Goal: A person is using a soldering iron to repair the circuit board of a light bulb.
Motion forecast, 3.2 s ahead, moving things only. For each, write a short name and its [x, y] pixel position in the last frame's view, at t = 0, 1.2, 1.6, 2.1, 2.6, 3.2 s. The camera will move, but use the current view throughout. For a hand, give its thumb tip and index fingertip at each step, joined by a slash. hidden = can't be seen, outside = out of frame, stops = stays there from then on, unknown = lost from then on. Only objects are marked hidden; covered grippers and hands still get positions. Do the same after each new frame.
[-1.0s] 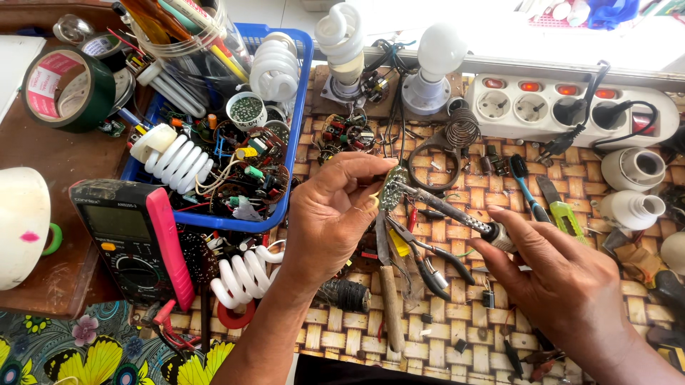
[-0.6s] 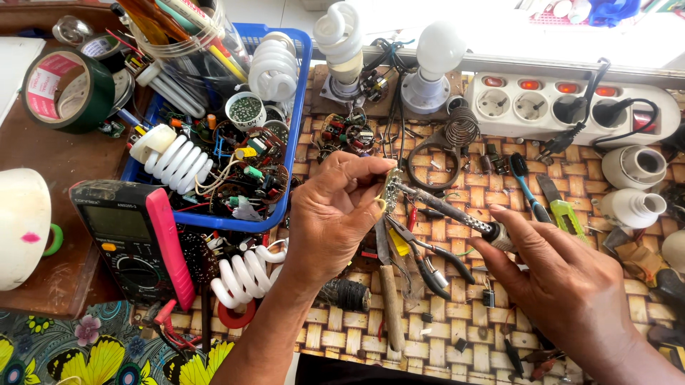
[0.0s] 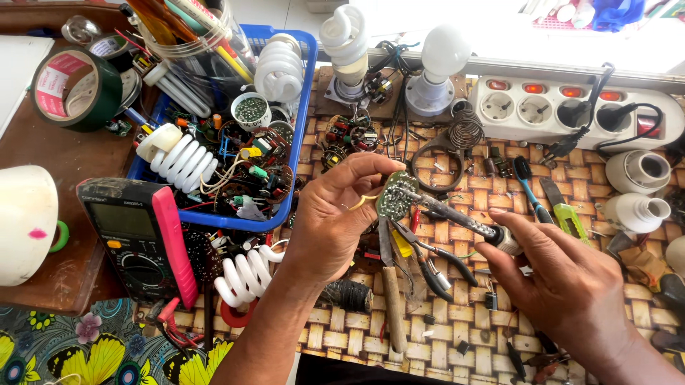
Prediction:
small round green circuit board: [397, 196] [395, 204] [386, 215] [388, 219] [387, 214] [389, 209]
left hand: [393, 196]/[396, 170] [391, 206]/[399, 178] [387, 208]/[398, 190] stops
right hand: [482, 243]/[497, 214] [492, 244]/[501, 216] [486, 252]/[493, 223] [491, 256]/[495, 226] [489, 258]/[490, 224] [491, 252]/[494, 220]

